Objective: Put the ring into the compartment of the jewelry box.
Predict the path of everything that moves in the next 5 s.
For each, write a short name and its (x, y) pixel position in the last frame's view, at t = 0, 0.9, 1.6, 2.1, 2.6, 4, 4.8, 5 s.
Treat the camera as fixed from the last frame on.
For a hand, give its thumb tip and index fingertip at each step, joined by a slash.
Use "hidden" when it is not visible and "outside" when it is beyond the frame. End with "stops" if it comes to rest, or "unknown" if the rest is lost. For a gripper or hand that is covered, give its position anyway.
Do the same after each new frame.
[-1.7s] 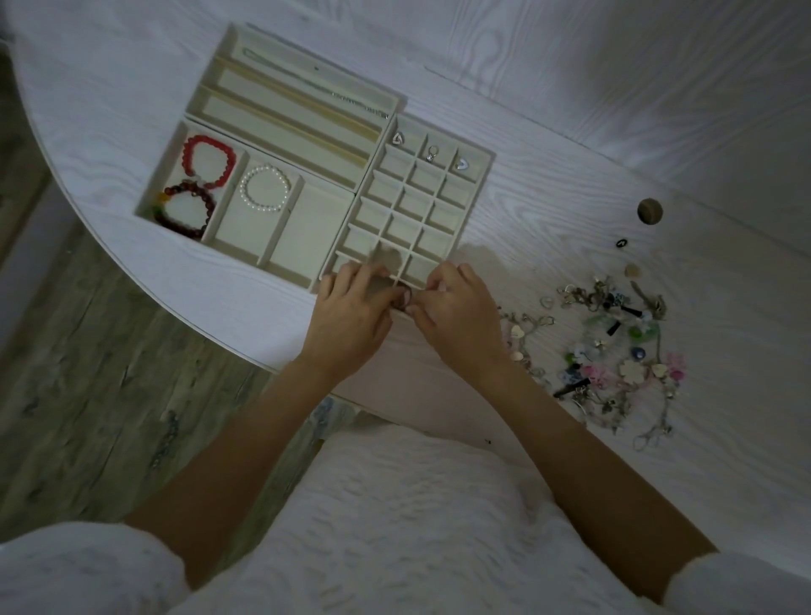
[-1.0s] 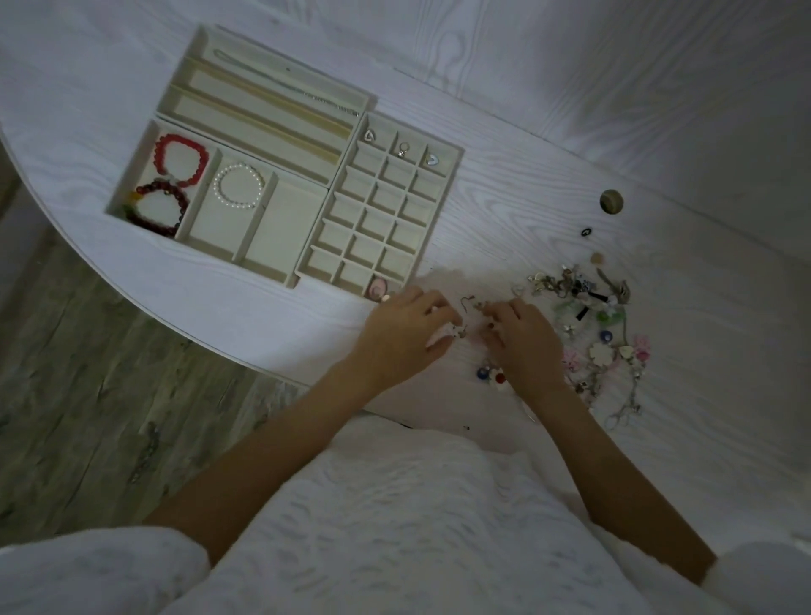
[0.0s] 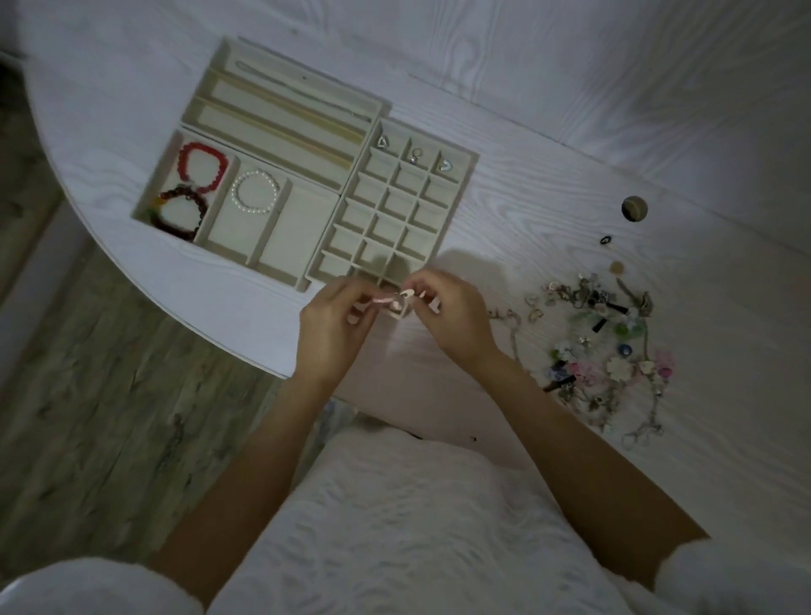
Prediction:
left hand: (372, 305)/(381, 294) (386, 302)/(384, 291) (387, 287)/(370, 293) (381, 285)/(364, 285) (383, 291)/(371, 287) (376, 303)/(380, 304) (462, 347)/(471, 332) (492, 381)/(502, 362)
right hand: (414, 298)/(405, 292) (408, 288)/(407, 284) (399, 287)/(402, 281) (409, 293)/(416, 284) (410, 294)/(417, 295) (412, 287)/(413, 293) (515, 366)/(525, 363) (503, 384)/(525, 381)

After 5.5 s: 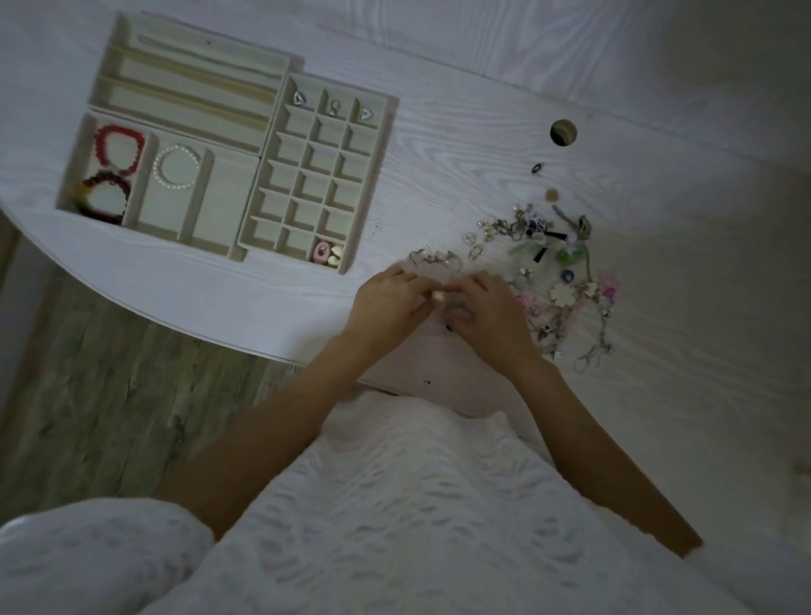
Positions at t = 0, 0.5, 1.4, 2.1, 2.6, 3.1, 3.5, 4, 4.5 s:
pink ring with gold heart: (445, 299) (395, 274) (286, 240) (291, 246) (293, 245) (287, 247) (289, 247) (290, 241) (299, 243)
left hand: (438, 295)/(435, 292) (377, 282)/(381, 273) (244, 239)/(265, 234) (258, 247)/(274, 238) (275, 238)/(283, 240) (270, 237)/(267, 228) (267, 243)/(269, 236) (268, 245)/(270, 238) (285, 241)/(282, 232)
right hand: (450, 310)/(448, 291) (397, 276)/(400, 270) (308, 231)/(314, 237) (296, 229)/(303, 231) (296, 240)/(306, 239) (293, 240)/(305, 244) (291, 238)/(288, 240) (289, 232)/(296, 225) (308, 246)/(312, 255)

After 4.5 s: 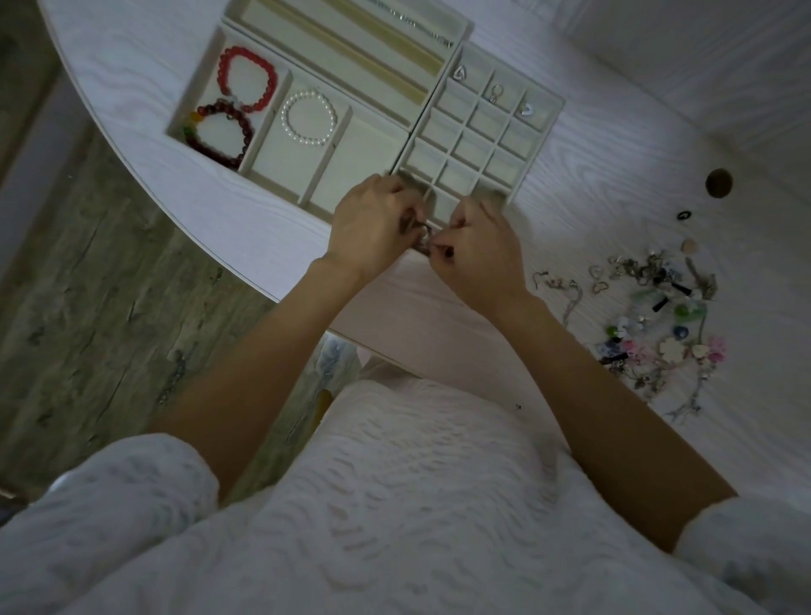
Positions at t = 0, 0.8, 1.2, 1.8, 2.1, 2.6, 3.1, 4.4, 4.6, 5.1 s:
pink ring with gold heart: (701, 353) (701, 353) (701, 353) (701, 353) (701, 353) (701, 353) (703, 353) (456, 272) (434, 245) (429, 241)
left hand: (415, 231)/(413, 221) (413, 225)/(415, 227) (415, 219)/(413, 224) (494, 260)/(502, 250) (594, 369)/(611, 335) (556, 341)/(570, 322) (562, 335)/(574, 320) (448, 269)/(444, 264) (425, 239)/(418, 235) (399, 231)/(406, 226)
right hand: (440, 243)/(438, 252) (445, 238)/(445, 249) (434, 222)/(428, 231) (526, 283)/(519, 278) (646, 383)/(654, 361) (675, 367)/(675, 351) (697, 363)/(699, 338) (461, 272)/(464, 264) (448, 249)/(445, 238) (473, 223)/(463, 217)

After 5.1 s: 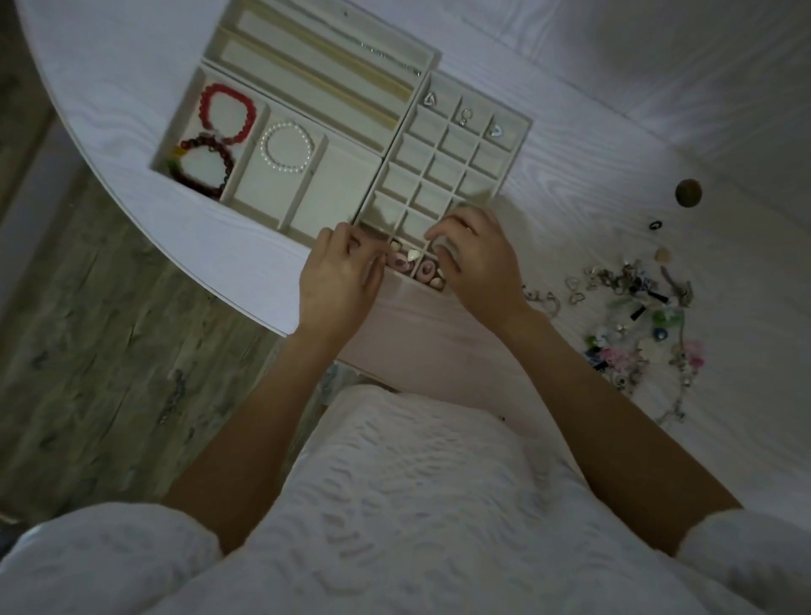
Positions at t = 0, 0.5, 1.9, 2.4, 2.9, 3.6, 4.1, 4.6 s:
left hand: (375, 252)/(382, 247) (375, 266)/(388, 254) (377, 264)/(389, 255) (383, 263)/(395, 258) (392, 273)/(398, 265) (397, 272)/(390, 264) (397, 266)/(398, 259) (399, 266)/(398, 262)
right hand: (446, 242)/(436, 237) (405, 243)/(405, 244) (413, 233)/(410, 241) (413, 241)/(415, 249) (404, 241)/(411, 240) (415, 245)/(412, 248) (434, 265)/(426, 269) (422, 249)/(421, 252)

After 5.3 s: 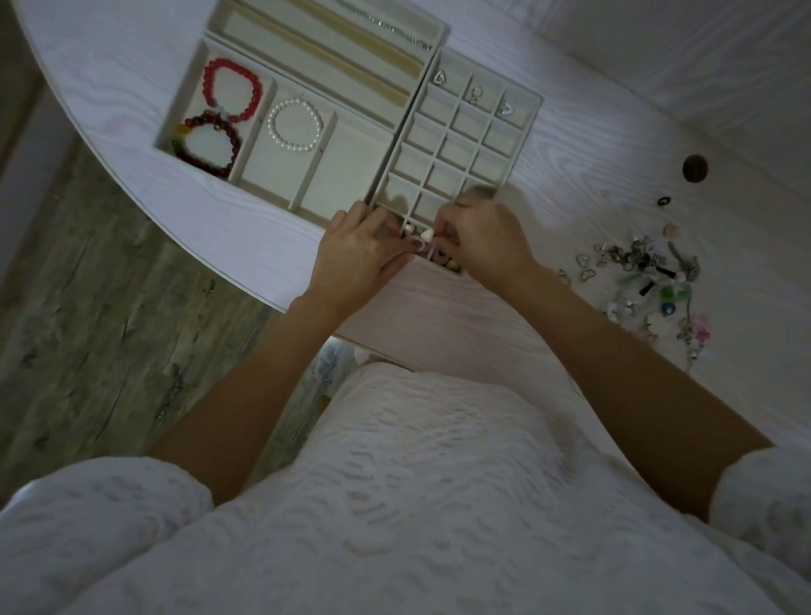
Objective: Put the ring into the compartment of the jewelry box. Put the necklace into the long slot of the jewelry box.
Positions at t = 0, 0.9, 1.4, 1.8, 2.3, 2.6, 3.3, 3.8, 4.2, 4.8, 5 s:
thin silver chain necklace: hidden hidden hidden (559, 291) (559, 291) (559, 291) (563, 301) (631, 280) (627, 253) (576, 260) (521, 205)
left hand: (413, 247)/(412, 240) (411, 248)/(412, 242) (411, 247)/(410, 244) (406, 251)/(406, 245) (480, 271)/(480, 257) (528, 274)/(530, 249) (516, 250)/(508, 244) (590, 276)/(617, 257) (583, 262)/(590, 268) (497, 263)/(508, 249) (420, 194)/(433, 177)
right hand: (434, 233)/(441, 227) (429, 234)/(429, 225) (452, 234)/(444, 237) (448, 253)/(433, 236) (526, 277)/(516, 257) (582, 284)/(578, 281) (589, 287)/(599, 289) (650, 250)/(653, 248) (676, 241)/(672, 222) (648, 256)/(632, 261) (616, 228)/(598, 226)

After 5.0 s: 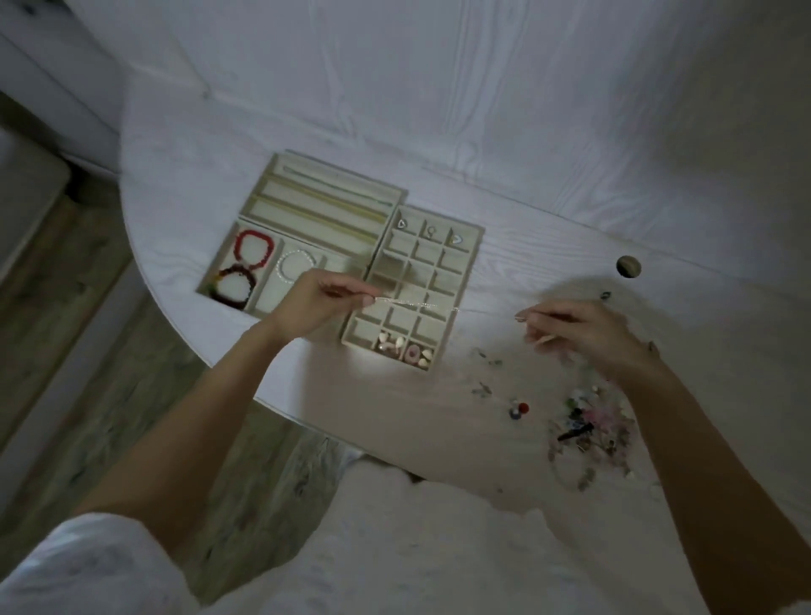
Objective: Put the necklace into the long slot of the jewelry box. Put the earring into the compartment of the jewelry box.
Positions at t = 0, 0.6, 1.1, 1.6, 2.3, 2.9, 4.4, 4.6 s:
thin silver chain necklace: (449, 307) (320, 187) (327, 188) (325, 191) (329, 196) (332, 187) stops
small black oval earring: (606, 295) (606, 295) (606, 295) (606, 295) (606, 295) (606, 295) (518, 310) (492, 266)
left hand: (370, 305)/(380, 292) (259, 170)/(264, 169) (270, 174)/(271, 166) (276, 173)/(279, 165) (271, 169)/(272, 164) (276, 156)/(277, 163) (428, 325)/(441, 303) (406, 288)/(404, 276)
right hand: (532, 318)/(518, 318) (376, 201)/(377, 199) (379, 202)/(374, 201) (367, 198)/(373, 202) (383, 198)/(386, 204) (385, 192)/(385, 196) (525, 308)/(520, 309) (498, 265)/(488, 262)

